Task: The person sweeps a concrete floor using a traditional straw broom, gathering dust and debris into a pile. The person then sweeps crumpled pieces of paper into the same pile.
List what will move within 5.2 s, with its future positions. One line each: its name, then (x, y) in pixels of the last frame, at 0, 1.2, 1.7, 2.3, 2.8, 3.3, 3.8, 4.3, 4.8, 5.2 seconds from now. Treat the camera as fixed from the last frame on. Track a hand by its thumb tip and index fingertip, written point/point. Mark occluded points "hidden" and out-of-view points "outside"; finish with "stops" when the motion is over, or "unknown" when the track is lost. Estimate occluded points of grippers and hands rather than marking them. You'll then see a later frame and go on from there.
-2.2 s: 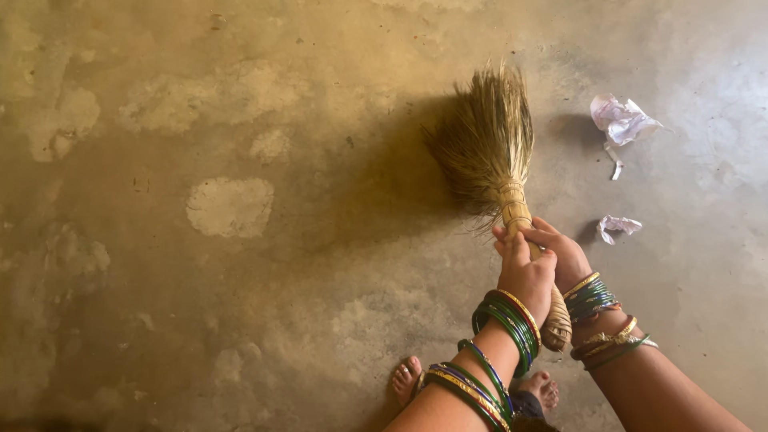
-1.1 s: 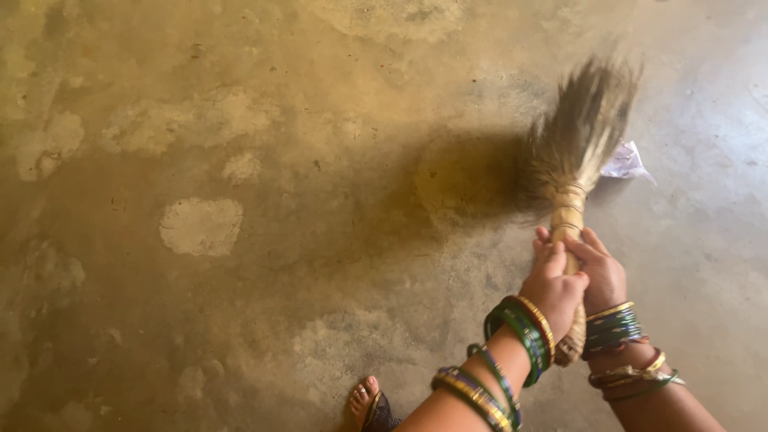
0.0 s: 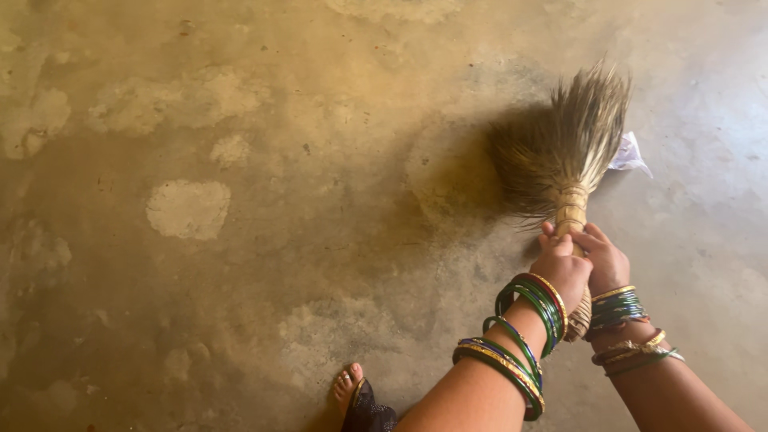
straw hand broom: (572, 180) (531, 221) (568, 218) (462, 230) (517, 239) (591, 234) (507, 229) (570, 252) (598, 222) (513, 210)
large crumpled paper: (628, 154) (628, 154) (628, 154) (628, 154) (628, 154) (628, 154) (628, 154) (612, 162) (719, 195) (674, 211)
small crumpled paper: hidden (503, 271) (524, 279) (524, 279) (524, 279) (524, 279) (524, 279) (589, 279) (675, 279) (668, 283)
left hand: (581, 260)/(564, 235) (563, 308)/(549, 279) (583, 328)/(563, 287) (515, 323)/(494, 293) (544, 347)/(530, 309) (608, 362)/(587, 315) (538, 348)/(519, 309) (591, 361)/(572, 319) (618, 358)/(594, 304) (547, 328)/(527, 288)
right hand: (575, 231)/(565, 216) (556, 282)/(550, 262) (581, 280)/(576, 254) (500, 295)/(499, 269) (540, 304)/(544, 283) (600, 311)/(595, 282) (531, 303)/(531, 280) (589, 318)/(585, 295) (610, 303)/(603, 268) (537, 280)/(536, 254)

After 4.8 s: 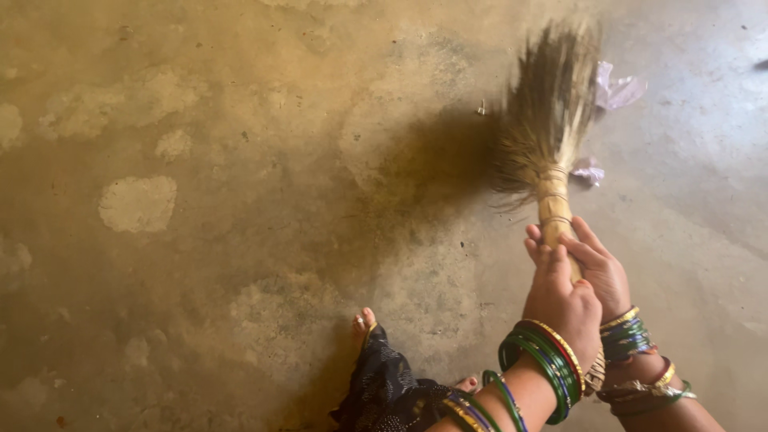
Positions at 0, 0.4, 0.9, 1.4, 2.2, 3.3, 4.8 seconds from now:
straw hand broom: (551, 162) (473, 164) (537, 178) (528, 153) (481, 175) (467, 119) (483, 113)
large crumpled paper: (616, 89) (602, 114) stops
small crumpled paper: (588, 173) (603, 183) stops
left hand: (577, 282)/(555, 238) (514, 268)/(494, 236) (567, 264)/(544, 231) (543, 260)/(529, 224) (532, 280)/(496, 232) (528, 232)/(483, 187) (526, 211)/(493, 174)
right hand: (571, 238)/(565, 209) (504, 228)/(503, 206) (557, 236)/(542, 218) (546, 219)/(525, 201) (511, 229)/(492, 218) (489, 169)/(469, 161) (502, 163)/(484, 159)

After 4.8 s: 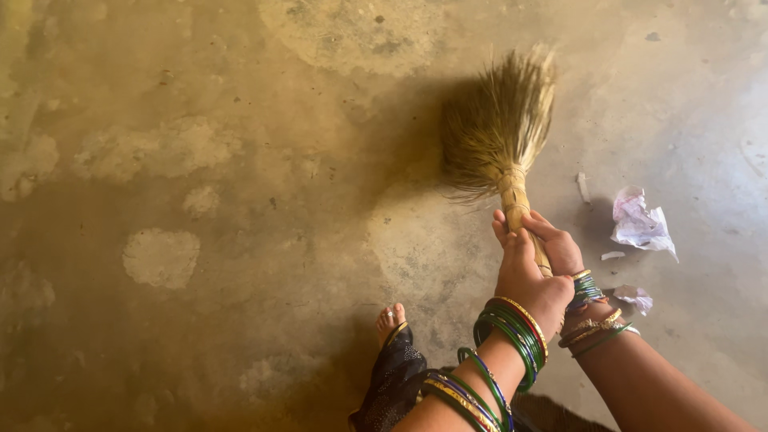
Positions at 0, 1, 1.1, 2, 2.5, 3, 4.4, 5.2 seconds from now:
straw hand broom: (509, 162) (560, 136) (523, 128) (594, 164) (558, 122) (523, 144) (527, 151) (470, 167)
left hand: (556, 278)/(518, 228) (591, 281)/(563, 217) (568, 274)/(529, 214) (639, 300)/(593, 236) (586, 265)/(549, 205) (556, 269)/(519, 215) (541, 263)/(518, 214) (514, 270)/(480, 239)
right hand: (528, 215)/(508, 206) (572, 201)/(543, 188) (541, 197)/(515, 182) (611, 225)/(582, 216) (560, 194)/(542, 177) (527, 206)/(512, 196) (533, 202)/(511, 201) (482, 223)/(476, 216)

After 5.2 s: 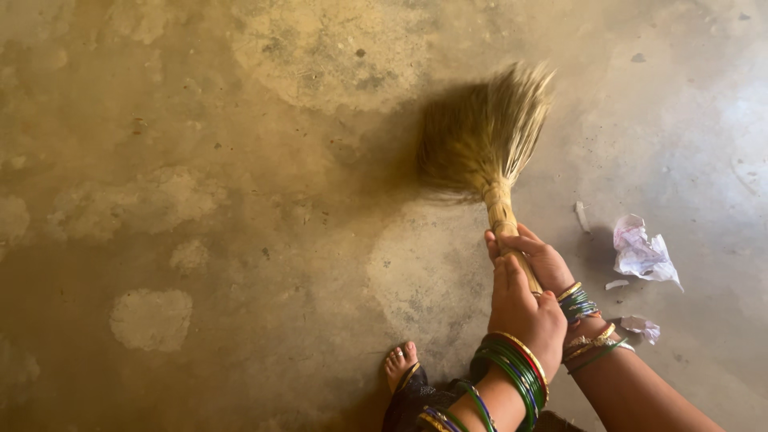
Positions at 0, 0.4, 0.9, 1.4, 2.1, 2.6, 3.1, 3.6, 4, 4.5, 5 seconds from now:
straw hand broom: (494, 174) (542, 202) (611, 220) (562, 225) (665, 293) (732, 309) (633, 265) (693, 313) (703, 355) (651, 358) (620, 376)
left hand: (547, 289)/(508, 252) (574, 323)/(540, 276) (607, 346)/(584, 295) (580, 390)/(545, 332) outside/(662, 389) outside/(722, 405) outside/(649, 365) outside/(690, 404) outside outside outside
right hand: (508, 233)/(500, 224) (548, 263)/(539, 253) (592, 279)/(587, 269) (551, 305)/(560, 281) (653, 349)/(641, 331) (711, 374)/(696, 343) (637, 346)/(633, 307) (683, 369)/(672, 350) (678, 403)/(672, 381) (632, 424)/(631, 380) (627, 431)/(614, 405)

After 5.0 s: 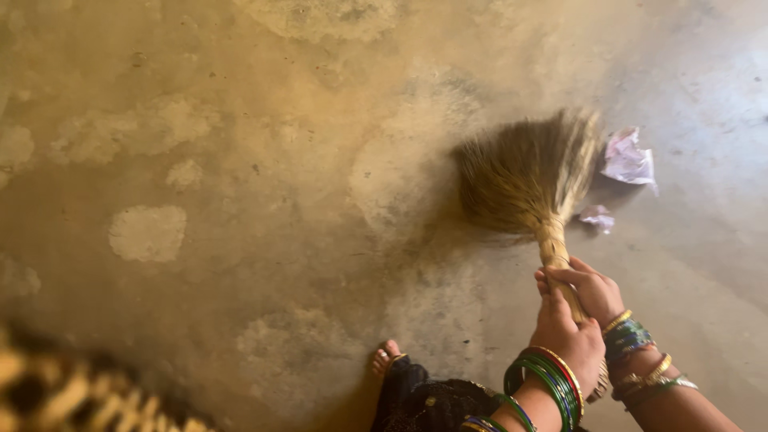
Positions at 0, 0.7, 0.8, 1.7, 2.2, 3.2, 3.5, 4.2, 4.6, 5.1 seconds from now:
straw hand broom: (544, 214) (656, 170) (649, 160) (661, 198) (656, 149) (630, 164) (630, 135) (520, 139) (565, 147) (554, 111)
large crumpled paper: (629, 160) (629, 160) (629, 160) (744, 147) (689, 155) stops
left hand: (588, 314)/(541, 271) (686, 287)/(634, 238) (679, 276)/(625, 235) (746, 332)/(686, 288) (689, 289)/(633, 241) (644, 288)/(616, 250) (624, 261)/(587, 237) (553, 239)/(525, 211) (574, 226)/(546, 201) (553, 222)/(531, 182)
right hand: (555, 270)/(548, 259) (644, 229)/(633, 218) (637, 225)/(630, 209) (671, 256)/(659, 243) (642, 231)/(636, 209) (618, 227)/(615, 214) (600, 206)/(613, 187) (541, 204)/(550, 186) (572, 205)/(589, 196) (555, 189)/(572, 172)

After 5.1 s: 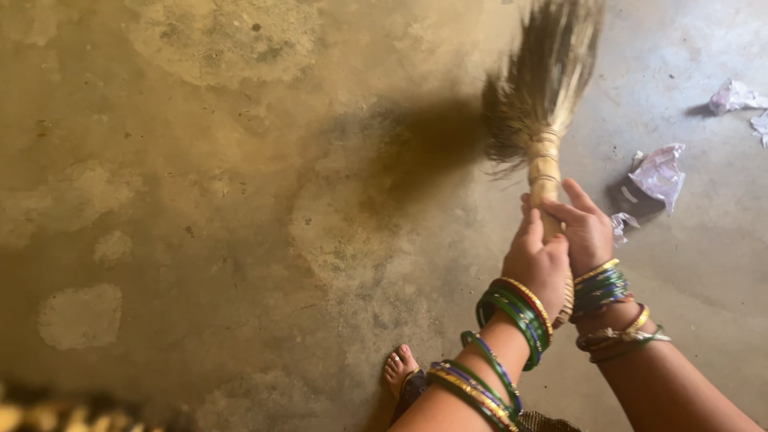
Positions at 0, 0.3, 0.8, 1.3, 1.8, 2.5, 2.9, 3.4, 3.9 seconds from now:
straw hand broom: (544, 126) (498, 132) (538, 161) (595, 139) (521, 133) (607, 142) (533, 110) (459, 113) (496, 126)
left hand: (558, 239)/(529, 198) (528, 237)/(497, 200) (561, 249)/(535, 218) (608, 234)/(578, 200) (562, 229)/(530, 200) (622, 232)/(596, 205) (556, 218)/(531, 182) (469, 189)/(458, 173) (489, 208)/(483, 184)
right hand: (552, 200)/(564, 179) (523, 207)/(533, 180) (558, 221)/(567, 199) (598, 208)/(609, 182) (546, 204)/(548, 176) (612, 206)/(621, 183) (550, 193)/(557, 165) (479, 178)/(492, 158) (504, 186)/(525, 169)

